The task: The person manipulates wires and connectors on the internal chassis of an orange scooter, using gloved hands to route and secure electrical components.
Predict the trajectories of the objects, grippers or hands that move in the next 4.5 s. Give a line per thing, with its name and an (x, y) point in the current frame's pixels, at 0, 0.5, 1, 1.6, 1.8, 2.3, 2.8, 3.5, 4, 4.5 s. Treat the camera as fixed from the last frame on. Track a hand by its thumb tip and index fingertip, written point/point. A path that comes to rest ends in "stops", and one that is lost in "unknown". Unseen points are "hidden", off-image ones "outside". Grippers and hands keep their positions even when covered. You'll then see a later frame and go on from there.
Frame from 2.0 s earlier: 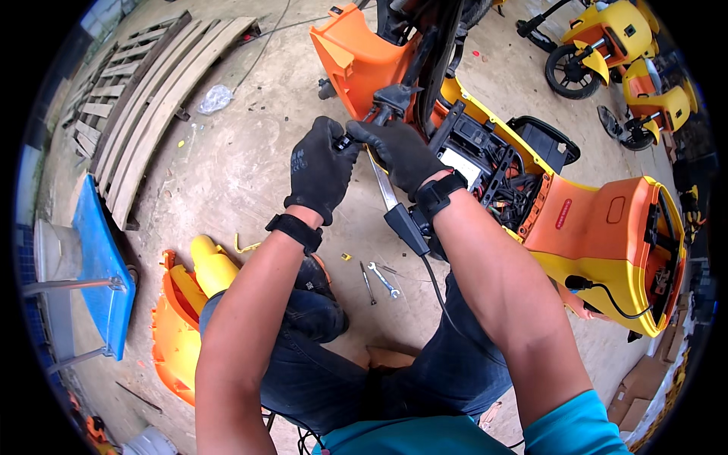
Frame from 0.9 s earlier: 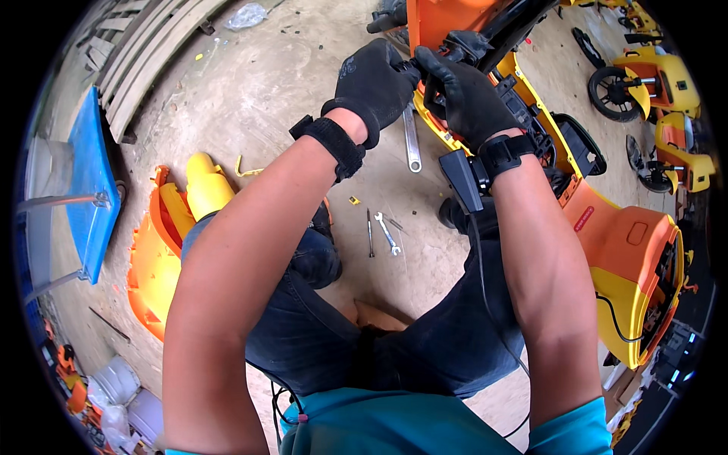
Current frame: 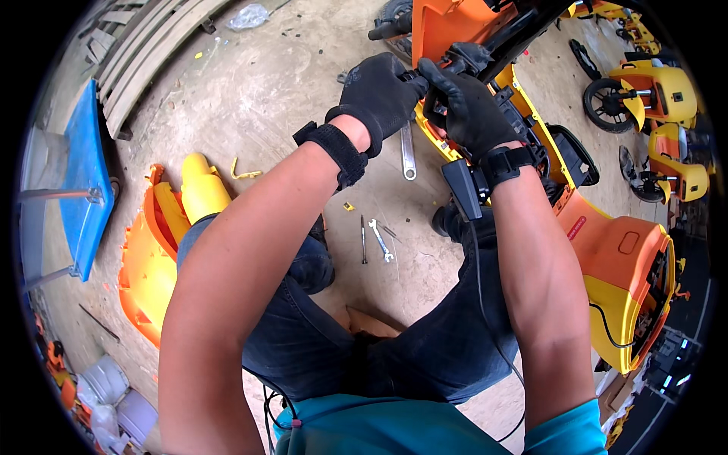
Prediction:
small black handlebar switch with cable: (414, 80) (418, 71) (419, 66) hidden hidden hidden hidden hidden hidden hidden
left hand: (422, 81)/(402, 87) (424, 78)/(406, 69) (416, 72)/(405, 66) (422, 75)/(415, 67) (420, 77)/(415, 67) (422, 77)/(417, 78) (423, 83)/(410, 88) (424, 84)/(410, 91) (425, 79)/(409, 92) (423, 83)/(408, 82)
right hand: (438, 99)/(419, 66) (432, 98)/(434, 66) (453, 114)/(434, 87) (451, 102)/(446, 73) (441, 99)/(441, 62) (431, 92)/(428, 68) (442, 76)/(430, 71) (440, 104)/(425, 68) stops

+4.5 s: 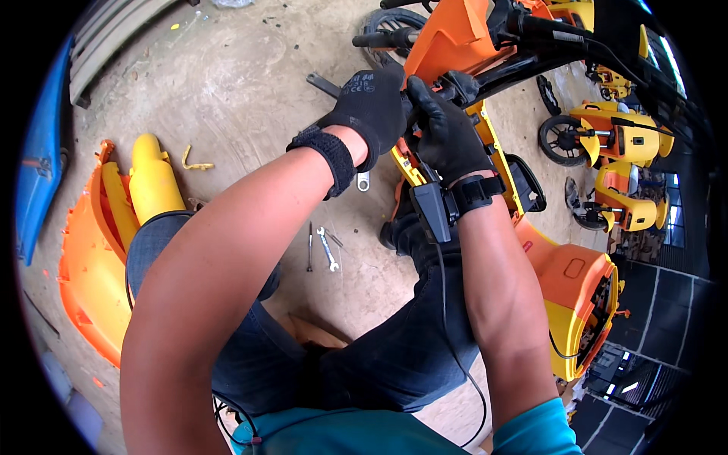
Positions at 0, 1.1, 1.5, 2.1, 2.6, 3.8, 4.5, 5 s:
small black handlebar switch with cable: hidden (414, 86) (423, 91) (425, 94) hidden hidden (431, 103) (422, 104)
left hand: (409, 101)/(394, 98) (400, 87)/(408, 64) (405, 93)/(407, 78) (406, 115)/(409, 83) (415, 109)/(423, 90) (425, 107)/(430, 83) (429, 104)/(426, 83) (422, 107)/(417, 86)
right hand: (418, 124)/(409, 84) (417, 113)/(409, 91) (420, 106)/(424, 86) (411, 105)/(419, 88) (404, 127)/(409, 96) (449, 110)/(444, 86) (437, 125)/(441, 111) (447, 134)/(447, 113)

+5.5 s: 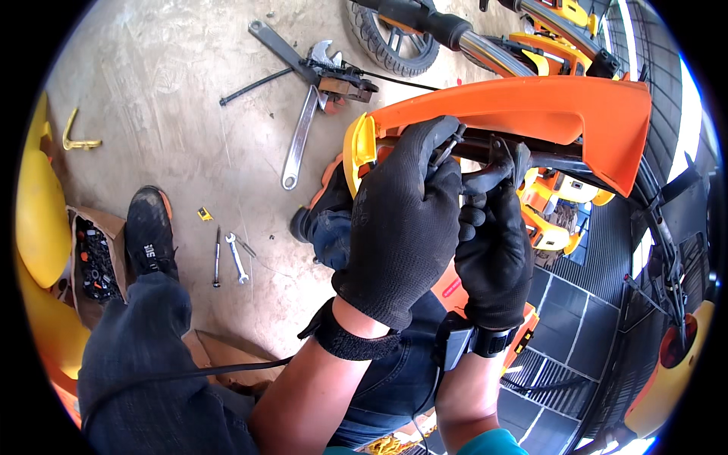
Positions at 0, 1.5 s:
small black handlebar switch with cable: (444, 154) (461, 129)
left hand: (448, 167)/(448, 131) (462, 134)/(457, 110)

